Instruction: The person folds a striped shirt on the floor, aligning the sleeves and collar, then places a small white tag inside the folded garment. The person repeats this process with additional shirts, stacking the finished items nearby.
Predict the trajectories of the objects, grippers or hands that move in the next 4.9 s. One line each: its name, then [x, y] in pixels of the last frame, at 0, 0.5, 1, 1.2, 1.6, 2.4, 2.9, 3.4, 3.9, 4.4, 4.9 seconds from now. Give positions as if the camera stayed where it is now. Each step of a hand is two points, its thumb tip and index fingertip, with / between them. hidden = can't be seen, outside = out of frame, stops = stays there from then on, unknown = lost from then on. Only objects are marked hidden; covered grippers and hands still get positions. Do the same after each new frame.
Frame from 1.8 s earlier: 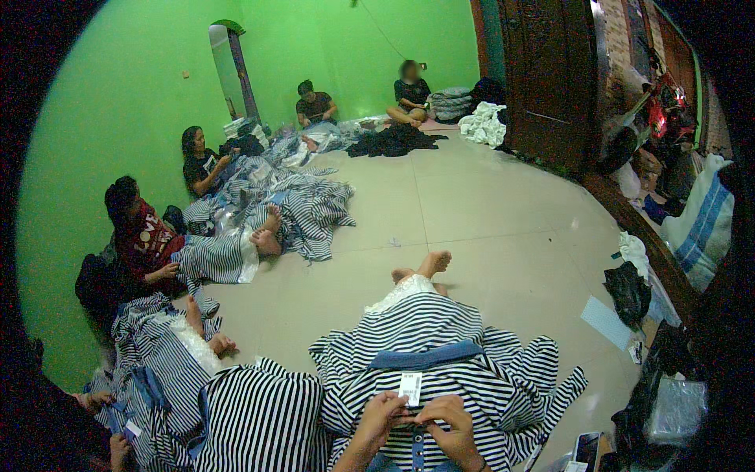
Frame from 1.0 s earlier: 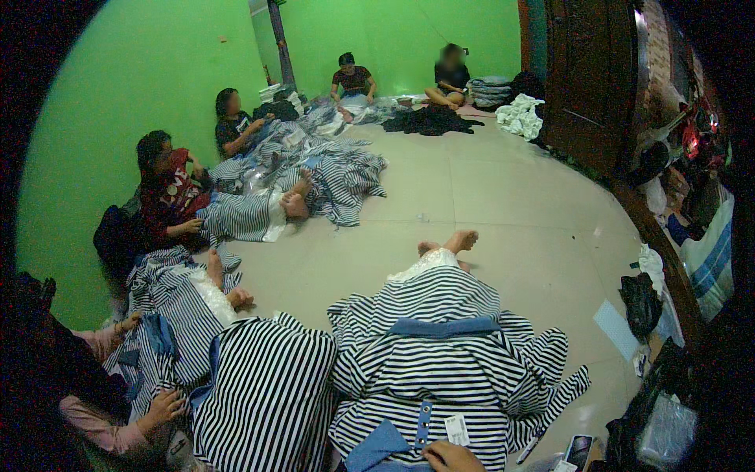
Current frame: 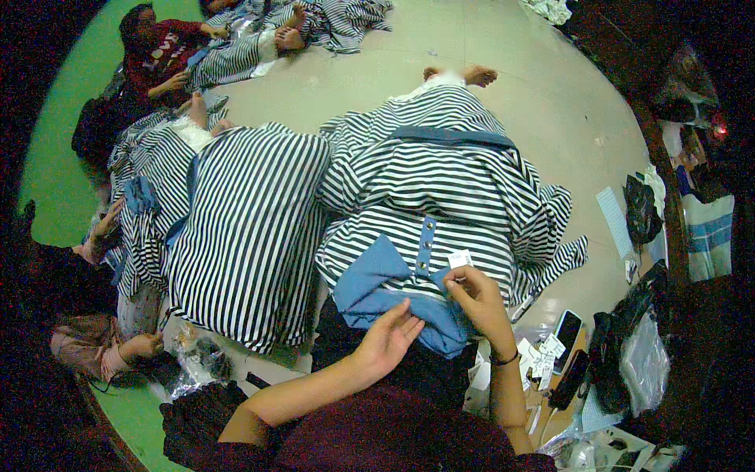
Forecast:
white barcode tag: [460, 261] [471, 279] [476, 287] [474, 289] [473, 290] [464, 293] [461, 296] [458, 293] [460, 293] [453, 292] [453, 291]
left hand: [405, 303]/[410, 302] [399, 311]/[406, 310] [409, 319]/[408, 314] [410, 325]/[409, 318] [412, 323]/[411, 313] [413, 324]/[413, 315] [412, 323]/[412, 314] [409, 323]/[406, 318] [410, 320]/[409, 320] [411, 321]/[410, 324] [405, 320]/[409, 320]
right hand: [448, 284]/[447, 281] [427, 308]/[429, 300] [424, 313]/[424, 308] [421, 317]/[420, 313] [419, 318]/[420, 313] [415, 320]/[418, 313] stops

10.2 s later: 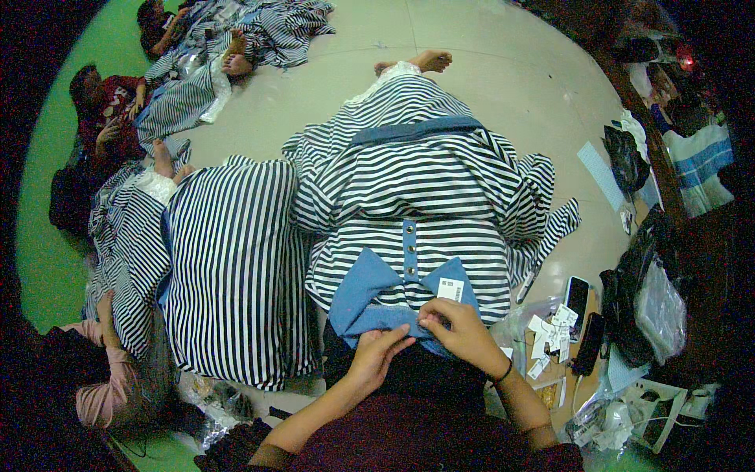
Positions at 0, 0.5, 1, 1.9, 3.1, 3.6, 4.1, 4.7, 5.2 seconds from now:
left hand: [405, 325]/[401, 332] [411, 332]/[410, 324] [413, 335]/[409, 326] [407, 330]/[409, 326] [404, 326]/[402, 316] stops
right hand: [422, 322]/[423, 316] [423, 323]/[422, 320] [420, 325]/[420, 321] [416, 329]/[418, 320] [416, 323]/[416, 316] [415, 324]/[413, 317] [414, 322]/[413, 315] [404, 330]/[410, 317] [405, 328]/[410, 319]

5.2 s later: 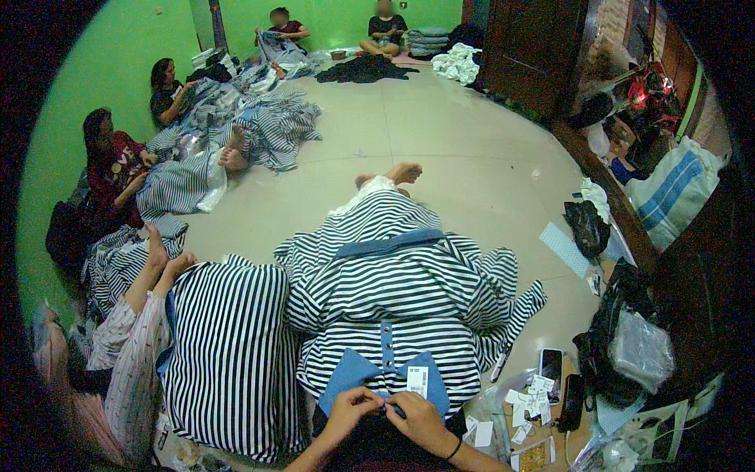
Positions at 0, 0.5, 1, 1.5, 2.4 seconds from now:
white barcode tag: [416, 381] [416, 382] [417, 382] [422, 383] [401, 358]
left hand: [380, 400]/[380, 400] [380, 404]/[378, 400] [386, 404]/[381, 399] [389, 413]/[392, 401] [338, 410]/[329, 401]
right hand: [387, 410]/[391, 402] [385, 409]/[390, 402] [391, 409]/[393, 401] [421, 400]/[425, 375] [420, 401]/[419, 387]

